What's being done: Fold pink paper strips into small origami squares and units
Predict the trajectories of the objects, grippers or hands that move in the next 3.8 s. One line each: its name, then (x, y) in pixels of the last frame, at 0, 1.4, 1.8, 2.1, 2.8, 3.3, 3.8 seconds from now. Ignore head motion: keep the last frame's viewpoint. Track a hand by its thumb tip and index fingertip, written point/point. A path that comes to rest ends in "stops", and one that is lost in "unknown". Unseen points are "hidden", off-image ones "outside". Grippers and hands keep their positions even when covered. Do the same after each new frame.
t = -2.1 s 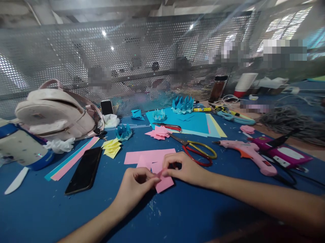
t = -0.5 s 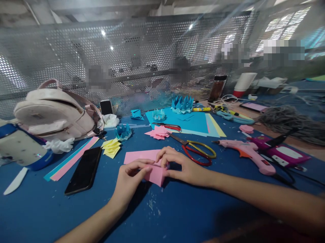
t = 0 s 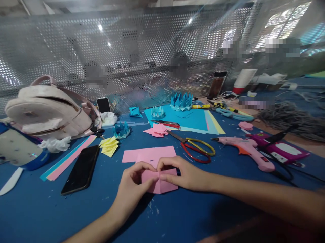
small creased pink paper piece: (159, 181) (161, 183) (158, 175) (158, 175) (154, 165) (155, 164) (156, 160)
left hand: (157, 175)/(156, 173) (158, 174)/(152, 181) (156, 173)/(151, 176) (155, 170)/(148, 180) (155, 168)/(152, 169) stops
right hand: (160, 178)/(160, 178) (158, 173)/(164, 174) (158, 171)/(164, 169) (159, 169)/(167, 168) (161, 172)/(166, 164) (162, 170)/(168, 163) (161, 158)/(166, 160)

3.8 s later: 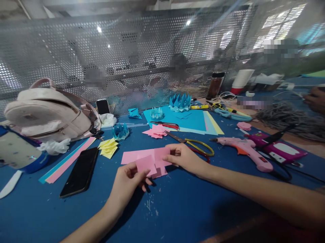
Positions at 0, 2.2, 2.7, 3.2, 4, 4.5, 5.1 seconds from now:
small creased pink paper piece: (154, 161) (154, 168) (146, 164) (141, 156) hidden hidden hidden
long wide pink paper strip: (145, 153) (145, 153) (145, 153) (145, 153) (153, 153) (163, 161) (174, 178)
right hand: (159, 159)/(164, 161) (159, 168)/(159, 164) (147, 166)/(140, 155) (143, 154)/(143, 150) (156, 154)/(152, 149) (156, 167)/(157, 164) (169, 183)/(168, 175)

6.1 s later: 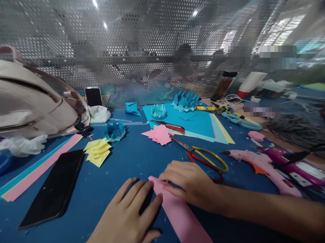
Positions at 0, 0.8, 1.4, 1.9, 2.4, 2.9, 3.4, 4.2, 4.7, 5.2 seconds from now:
long wide pink paper strip: (178, 213) (169, 198) (170, 200) (169, 201) (176, 210) (181, 219) (191, 234) (181, 214) (180, 213) (184, 218)
left hand: (164, 232)/(162, 195) (147, 217)/(152, 192) (147, 216)/(156, 193) (147, 210)/(157, 193) (153, 207)/(157, 192) (150, 210)/(158, 194) (151, 211)/(158, 198) (152, 205)/(153, 182) (153, 208)/(158, 189) (151, 211)/(157, 190)
right hand: (162, 184)/(162, 184) (166, 182)/(160, 186) (165, 185)/(158, 187) (164, 192)/(157, 186) (161, 203)/(148, 178) (174, 200)/(174, 192) (165, 201)/(160, 185) (165, 190)/(157, 187) (163, 196)/(152, 182) (158, 196)/(149, 179)

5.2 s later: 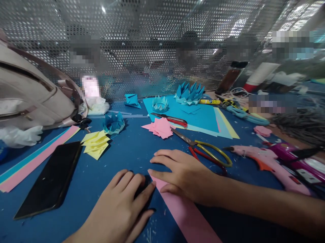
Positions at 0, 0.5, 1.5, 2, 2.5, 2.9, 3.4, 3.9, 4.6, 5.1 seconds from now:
long wide pink paper strip: (185, 213) (188, 217) (196, 229) (201, 231) (180, 216) (165, 180) (168, 176) (166, 178) (162, 171) (161, 168)
left hand: (150, 205)/(157, 184) (149, 205)/(158, 184) (160, 175)/(160, 174) (163, 179)/(164, 182) (150, 160)/(146, 162) (154, 166)/(148, 158) (165, 188)/(156, 162) (164, 185)/(154, 182) (156, 173)/(150, 176) (148, 170)/(144, 174)
right hand: (158, 191)/(149, 173) (173, 183)/(178, 181) (168, 189)/(167, 178) (170, 169)/(173, 176) (172, 194)/(164, 195) (174, 173)/(183, 178) (172, 165)/(176, 164) (170, 171)/(169, 154) (172, 173)/(175, 161) (173, 164)/(176, 162)

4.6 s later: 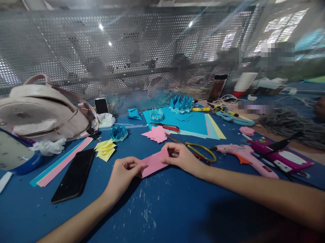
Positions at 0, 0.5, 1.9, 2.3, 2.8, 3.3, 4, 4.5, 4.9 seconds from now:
long wide pink paper strip: (154, 163) (153, 161) (153, 163) (150, 159) (149, 157) (148, 156) (154, 161) stops
left hand: (149, 164)/(145, 168) (143, 162)/(141, 167) (146, 163)/(142, 169) (144, 161)/(139, 166) (141, 158)/(138, 164) (141, 158)/(137, 163) (145, 163)/(142, 168) (144, 163)/(143, 168) (143, 161)/(141, 166)
right hand: (160, 163)/(164, 156) (160, 156)/(165, 157) (162, 150)/(167, 153) (160, 152)/(164, 154) (161, 151)/(165, 153) (161, 151)/(165, 154) (161, 152)/(167, 155) (162, 150)/(166, 153) (161, 153)/(166, 155)

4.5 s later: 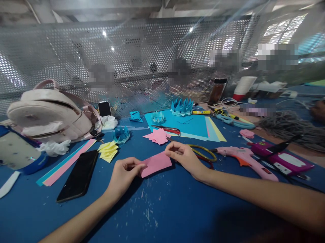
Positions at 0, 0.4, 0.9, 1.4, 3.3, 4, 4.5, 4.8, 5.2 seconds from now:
long wide pink paper strip: (156, 163) (154, 162) (152, 158) (149, 156) (155, 166) (154, 166) (151, 165) stops
left hand: (146, 164)/(145, 169) (145, 162)/(143, 167) (144, 160)/(141, 165) (141, 158)/(139, 163) (148, 163)/(145, 159) (148, 163)/(146, 159) (148, 162)/(145, 159) (144, 157)/(143, 156) (139, 155)/(139, 148)

